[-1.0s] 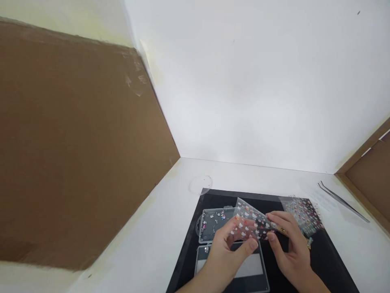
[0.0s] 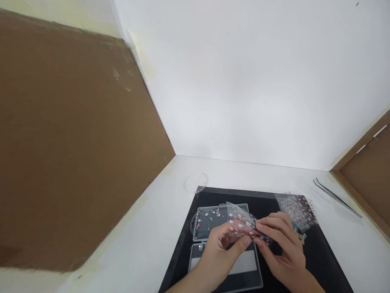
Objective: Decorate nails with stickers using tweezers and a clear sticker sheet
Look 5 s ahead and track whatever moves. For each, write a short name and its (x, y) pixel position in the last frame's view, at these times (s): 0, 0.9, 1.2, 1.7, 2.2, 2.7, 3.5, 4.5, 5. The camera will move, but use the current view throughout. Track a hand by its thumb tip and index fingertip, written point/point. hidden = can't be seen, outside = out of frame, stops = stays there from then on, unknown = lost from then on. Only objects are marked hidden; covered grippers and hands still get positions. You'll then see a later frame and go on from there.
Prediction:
clear sticker sheet with red and white designs: (244, 223) (236, 232) (238, 226) (237, 228) (238, 212) (229, 201) (242, 182) stops
left hand: (252, 238)/(253, 235) (237, 235)/(251, 241) (234, 231)/(251, 236) (238, 233)/(250, 238) (237, 217)/(239, 225) (230, 207)/(225, 198) (237, 183)/(233, 167) (256, 247)/(256, 241) (250, 235)/(250, 230)
right hand: (260, 231)/(255, 229) (253, 236)/(244, 236) (256, 232)/(244, 227) (256, 231)/(245, 228) (265, 225)/(257, 221) (266, 225)/(260, 221) (269, 219)/(262, 212) (255, 234)/(253, 220) (254, 233)/(252, 220)

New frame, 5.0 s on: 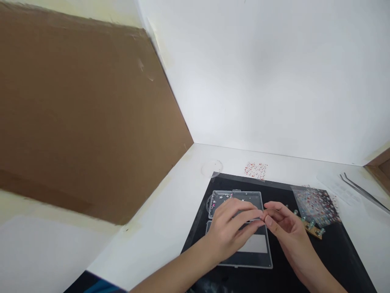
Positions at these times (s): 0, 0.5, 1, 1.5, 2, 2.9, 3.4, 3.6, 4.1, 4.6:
tiny red nail sticker: (263, 217) (263, 216) (257, 207) (271, 206) (272, 207) (270, 206) (271, 207) (272, 208) hidden hidden
left hand: (261, 220)/(261, 215) (263, 218)/(263, 216) (257, 205)/(260, 210) (251, 218)/(271, 205) (247, 214)/(273, 205) (253, 233)/(271, 204) (254, 235)/(273, 207) (253, 236)/(274, 208) (245, 234)/(271, 208) (254, 246)/(269, 205)
right hand: (266, 219)/(264, 207) (265, 215)/(263, 208) (267, 223)/(262, 219) (271, 215)/(270, 212) (275, 211)/(271, 210) (269, 210)/(265, 210) (272, 211)/(266, 211) (274, 212)/(268, 212) (279, 214)/(269, 211) (280, 214)/(270, 212)

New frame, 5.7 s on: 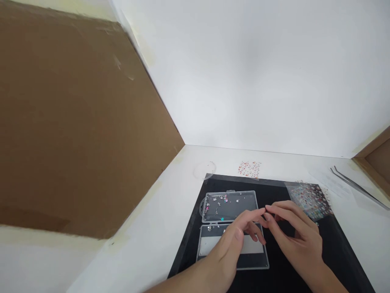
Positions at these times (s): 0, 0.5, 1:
left hand: (238, 228)/(265, 211) (235, 225)/(263, 213) (232, 218)/(260, 208)

